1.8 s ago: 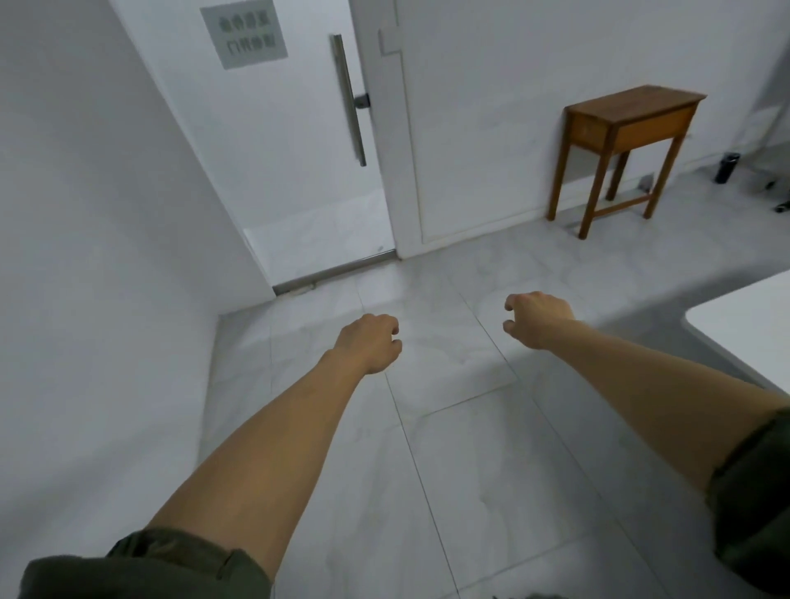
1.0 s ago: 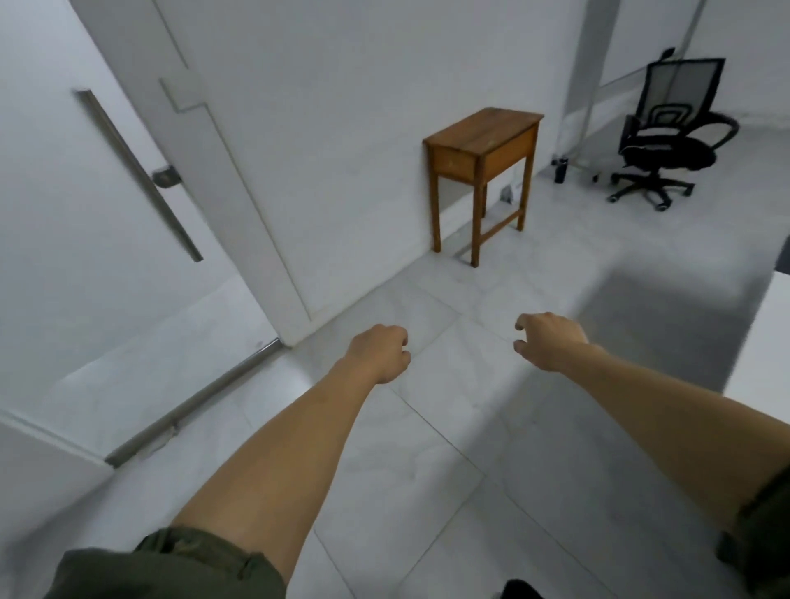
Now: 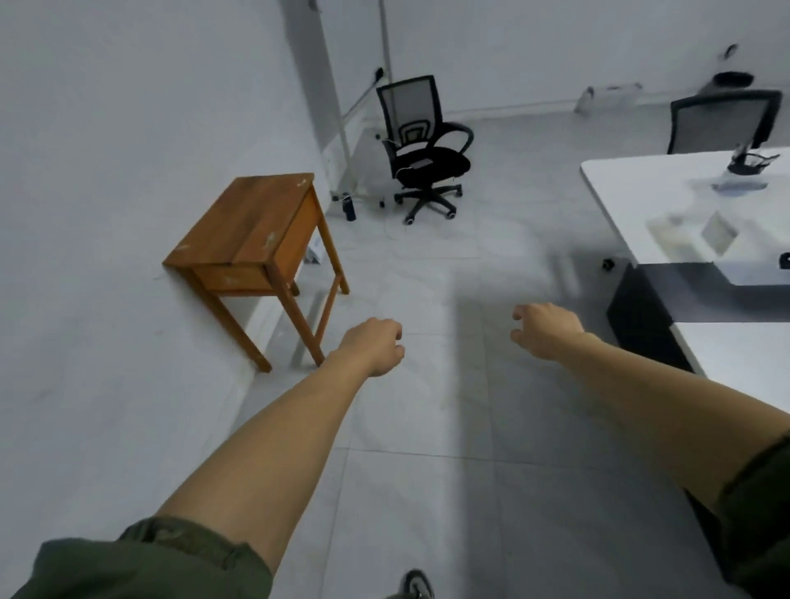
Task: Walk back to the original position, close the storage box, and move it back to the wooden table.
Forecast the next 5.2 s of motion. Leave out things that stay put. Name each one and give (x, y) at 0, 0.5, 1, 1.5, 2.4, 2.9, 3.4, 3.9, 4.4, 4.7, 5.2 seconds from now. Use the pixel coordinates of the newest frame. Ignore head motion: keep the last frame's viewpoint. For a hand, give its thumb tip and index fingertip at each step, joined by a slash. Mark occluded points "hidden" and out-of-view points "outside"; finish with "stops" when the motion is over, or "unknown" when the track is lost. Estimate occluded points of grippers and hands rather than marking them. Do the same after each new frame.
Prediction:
clear plastic storage box with black latches: (744, 235) (744, 235) (744, 235) (744, 235) (744, 235) (761, 234) (762, 233) (771, 219) stops
clear plastic box lid: hidden outside outside outside outside outside outside outside outside (771, 231) (765, 240)
left hand: (402, 343)/(397, 332) (499, 235)/(494, 236) (578, 170)/(575, 173) (670, 140)/(676, 143) (778, 177)/outside (768, 185)/(776, 184) (768, 187)/(776, 185) outside/(781, 183) (775, 170)/(773, 174) (753, 172)/(755, 172) (758, 177)/(737, 185)
right hand: (515, 331)/(522, 322) (594, 257)/(603, 258) (664, 198)/(674, 198) (744, 178)/(763, 182) outside outside outside outside outside outside outside

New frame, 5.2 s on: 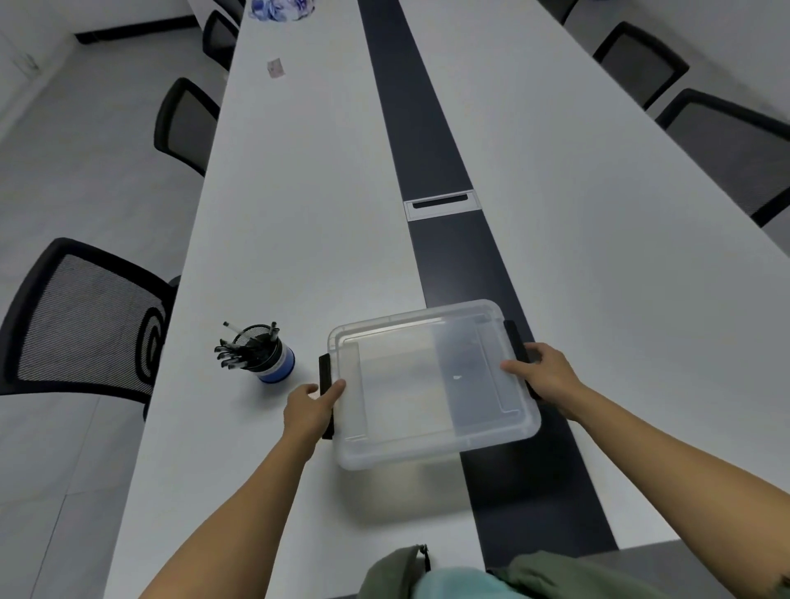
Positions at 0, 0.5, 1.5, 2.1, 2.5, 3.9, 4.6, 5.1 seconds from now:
clear plastic storage box with black latches: (432, 392) (430, 393) (404, 373) (341, 556) outside hidden hidden hidden
clear plastic box lid: (431, 383) (428, 385) (404, 359) (318, 504) outside hidden hidden hidden
left hand: (343, 379)/(326, 391) (337, 380)/(326, 395) (304, 372)/(296, 350) outside outside unknown
right hand: (503, 363)/(523, 346) (500, 354)/(522, 354) (470, 314)/(474, 288) (356, 418)/(340, 382) outside unknown

